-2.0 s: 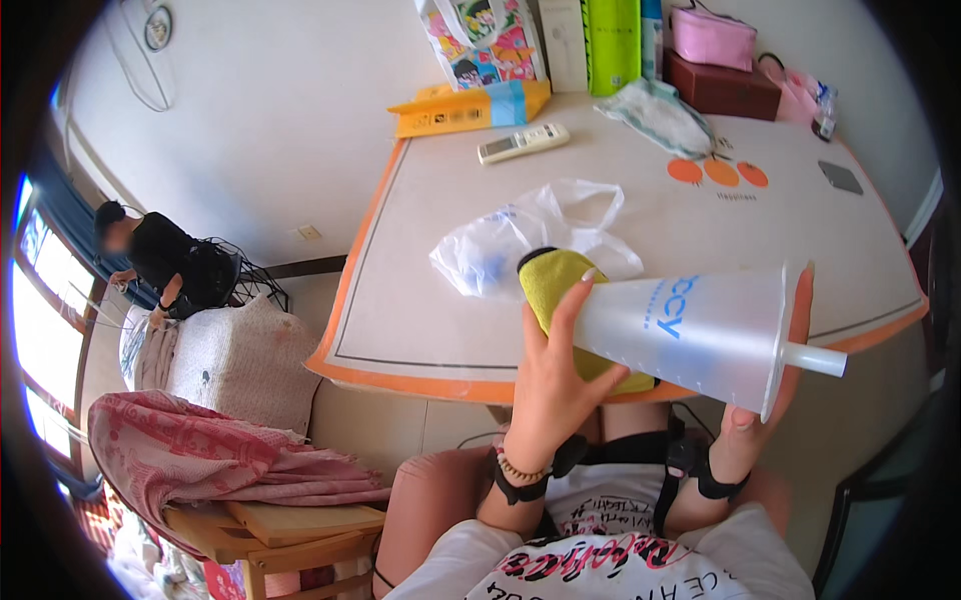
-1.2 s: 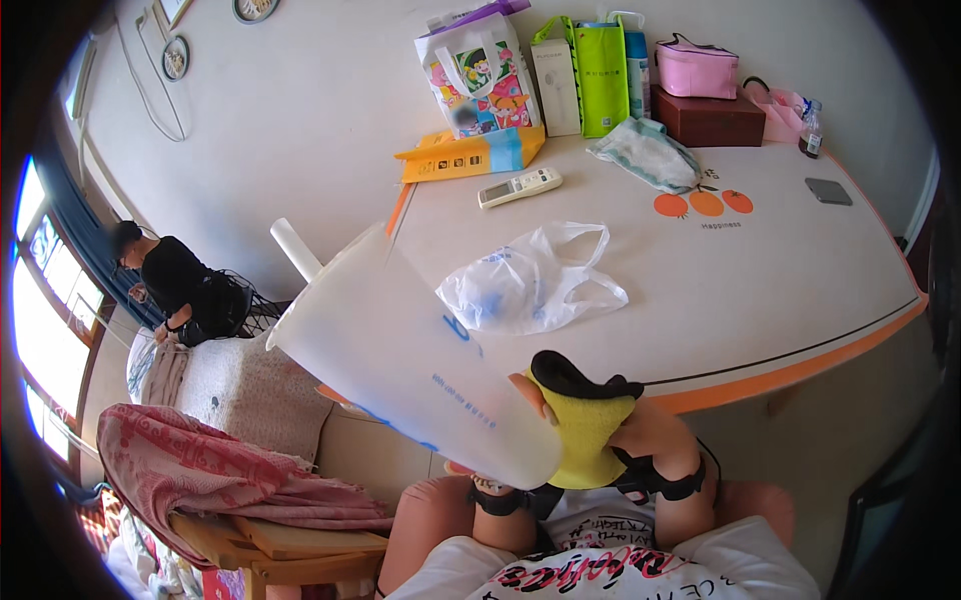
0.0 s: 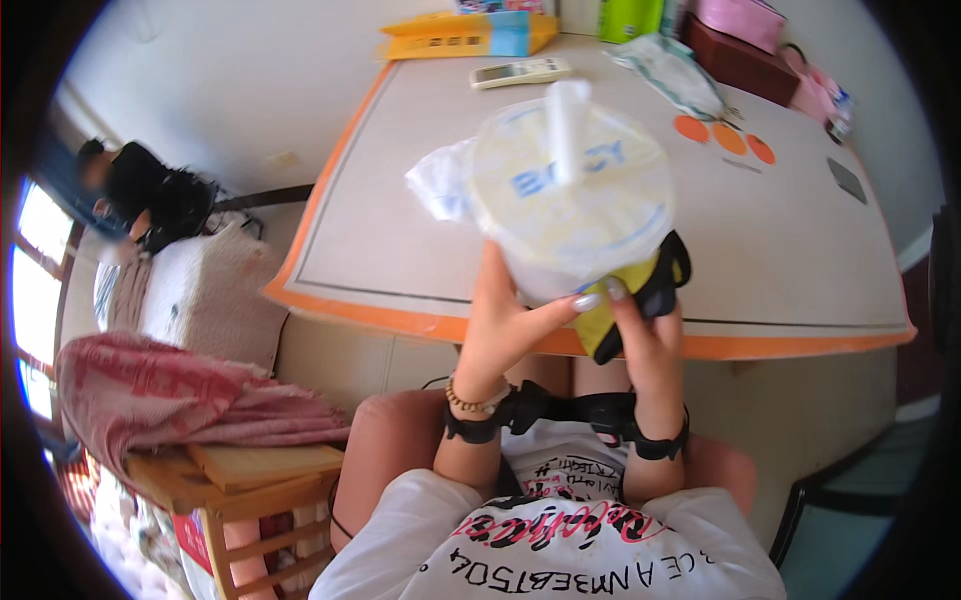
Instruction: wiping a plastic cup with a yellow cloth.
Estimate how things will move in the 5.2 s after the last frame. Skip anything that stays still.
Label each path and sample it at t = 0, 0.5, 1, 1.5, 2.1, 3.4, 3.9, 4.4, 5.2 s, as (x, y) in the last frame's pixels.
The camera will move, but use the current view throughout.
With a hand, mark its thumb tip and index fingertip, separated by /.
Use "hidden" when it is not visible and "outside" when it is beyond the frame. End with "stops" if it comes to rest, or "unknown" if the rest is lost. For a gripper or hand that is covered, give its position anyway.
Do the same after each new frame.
translucent plastic cup with lid and straw: (571, 210) (301, 200) (437, 41) (432, 58) stops
yellow cloth with black trim: (631, 294) (697, 259) (689, 276) (686, 275) (681, 272) (736, 252) (609, 303) (591, 305) (485, 325)
white plastic bag with blue logo: (441, 180) (441, 180) (441, 180) (441, 180) (406, 167) (404, 139) stops
left hand: (583, 297)/(534, 222) (341, 244)/(312, 211) (434, 72)/(420, 40) (443, 95)/(418, 70) (332, 173)/(325, 155) (421, 424)/(463, 364) (579, 379)/(572, 314) (541, 324)/(529, 289) (442, 369)/(434, 340)
right hand: (616, 284)/(607, 273) (732, 278)/(740, 253) (709, 274)/(706, 273) (707, 279)/(705, 280) (702, 279)/(703, 279) (748, 282)/(756, 261) (551, 385)/(538, 333) (560, 381)/(545, 333) (489, 372)/(472, 329)

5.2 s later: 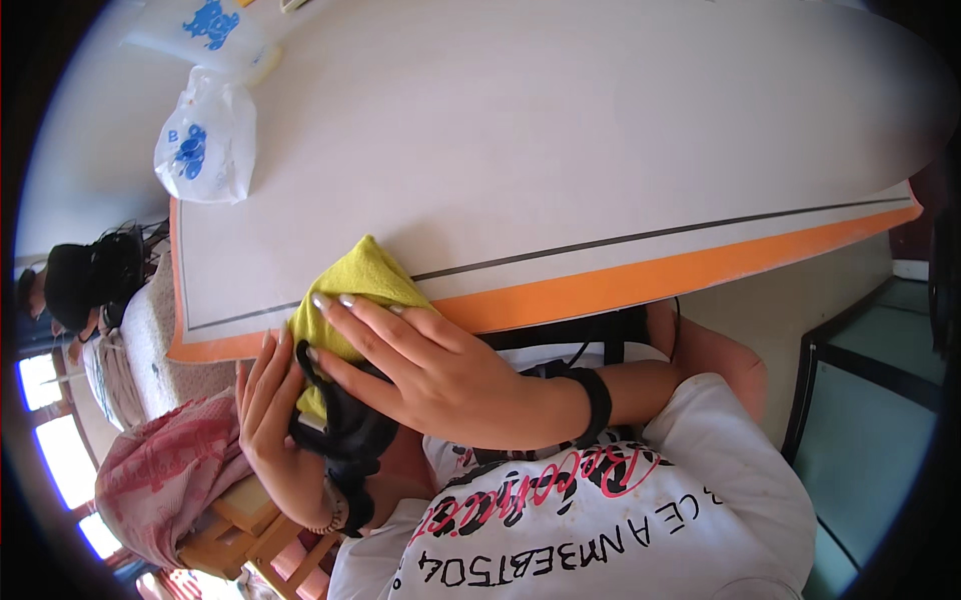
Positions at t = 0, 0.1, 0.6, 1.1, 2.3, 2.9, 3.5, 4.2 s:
yellow cloth with black trim: (357, 322) (369, 309) (743, 288) (364, 320) (508, 386) (528, 379) (567, 370) (637, 325)
left hand: (332, 392)/(314, 360) (358, 378)/(332, 343) (704, 329)/(708, 270) (356, 395)/(330, 359) (469, 415)/(476, 378) (478, 401)/(468, 360) (510, 416)/(505, 333) (512, 307)/(530, 293)
right hand: (379, 382)/(333, 347) (393, 377)/(358, 332) (739, 331)/(756, 267) (356, 365)/(329, 333) (536, 394)/(537, 372) (564, 380)/(565, 354) (620, 358)/(616, 314) (658, 354)/(679, 289)

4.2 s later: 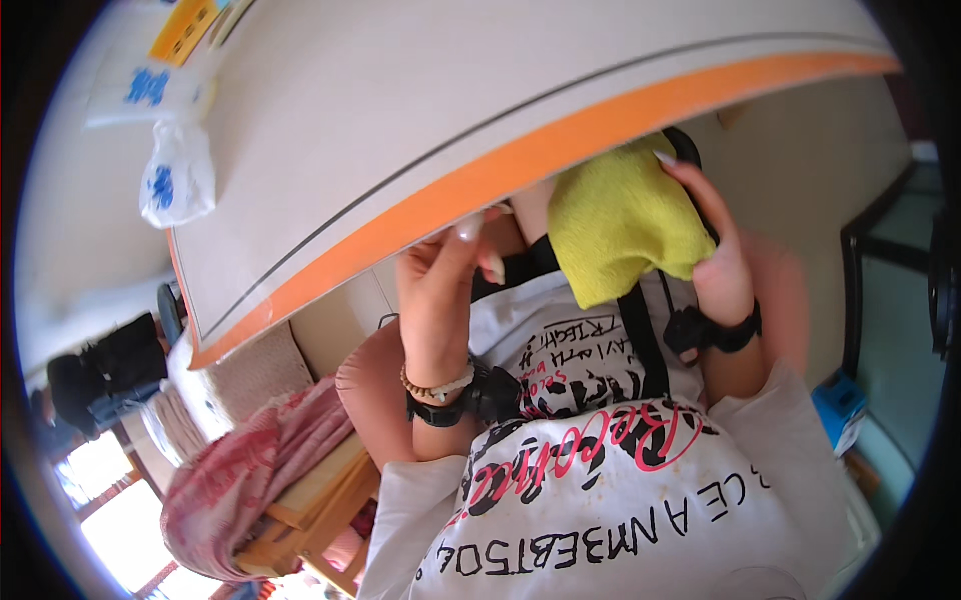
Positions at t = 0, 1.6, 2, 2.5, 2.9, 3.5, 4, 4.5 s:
yellow cloth with black trim: (625, 219) (561, 249) (534, 242) (493, 224) (489, 227) stops
left hand: (465, 224)/(485, 207) (506, 217)/(515, 197) (514, 206)/(528, 179) (449, 174)/(481, 161) stops
right hand: (658, 246)/(660, 168) (591, 210)/(576, 196) (541, 237)/(548, 206) (513, 206)/(493, 226) (532, 197)/(498, 221) (551, 184)/(518, 216) (524, 228)/(506, 252) (541, 201)/(505, 219)

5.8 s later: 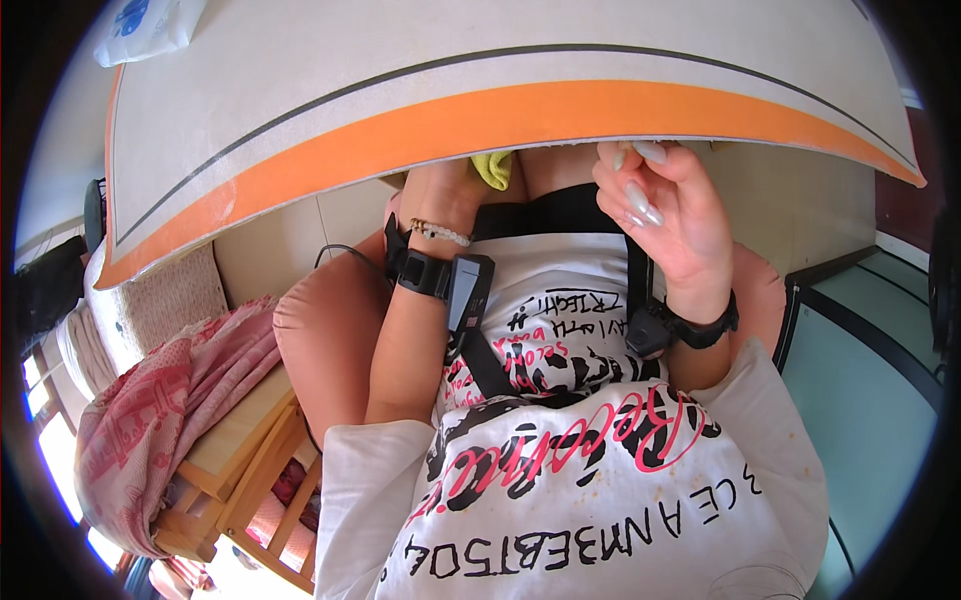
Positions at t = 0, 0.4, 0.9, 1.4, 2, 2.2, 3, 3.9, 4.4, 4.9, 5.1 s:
right hand: (652, 139)/(623, 171) (663, 143)/(632, 173) (648, 134)/(594, 155) (674, 181)/(655, 198) (634, 166)/(602, 146) (605, 155)/(570, 137) (624, 136)/(604, 126) (614, 147)/(600, 129) (611, 146)/(602, 131) (604, 139)/(600, 126) (613, 145)/(604, 130)

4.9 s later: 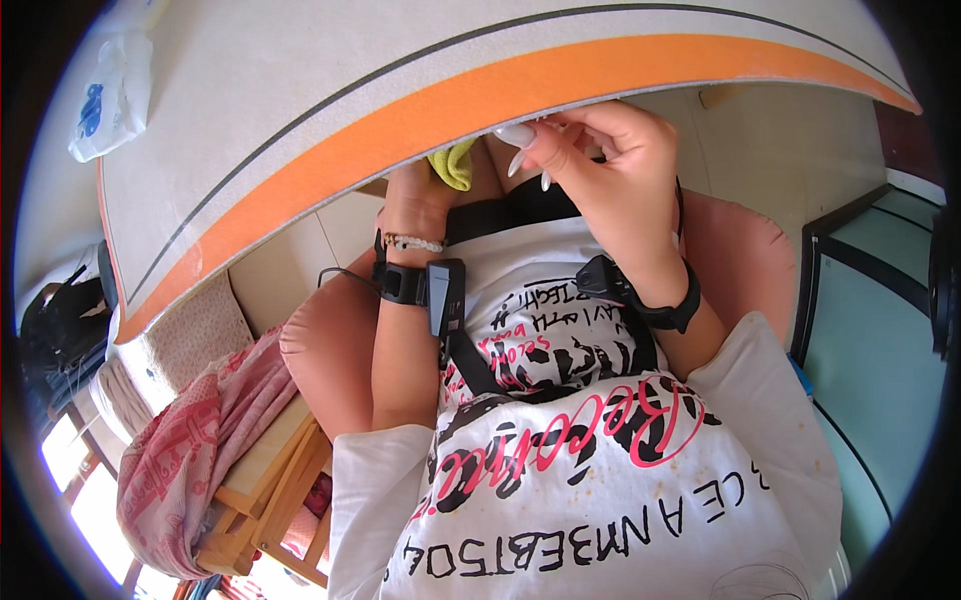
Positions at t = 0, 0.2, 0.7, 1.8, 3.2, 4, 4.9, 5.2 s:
right hand: (529, 126)/(526, 112) (539, 130)/(531, 115) (542, 122)/(532, 107) (495, 152)/(488, 134) (470, 138)/(429, 163) (494, 115)/(471, 142) (501, 94)/(527, 136) (552, 67)/(579, 115)

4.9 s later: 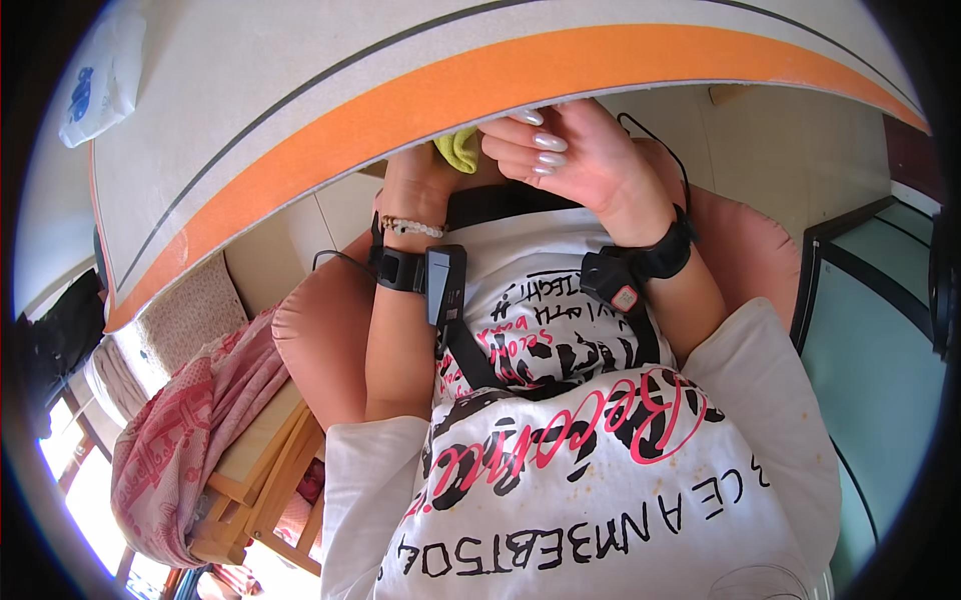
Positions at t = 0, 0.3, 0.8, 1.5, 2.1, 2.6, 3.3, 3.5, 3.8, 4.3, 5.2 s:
yellow cloth with black trim: (456, 148) (458, 146) (459, 146) (459, 146) (461, 147) (459, 148) (460, 148) (459, 149) (468, 147) (493, 166) (604, 264)
right hand: (521, 76)/(546, 122) (574, 52)/(600, 103) (590, 53)/(616, 108) (599, 45)/(618, 110) (545, 61)/(568, 125) (559, 80)/(587, 125) (540, 63)/(558, 114) (535, 62)/(491, 81) (529, 88)/(498, 80) (653, 43)/(609, 32) (677, 212)/(659, 181)

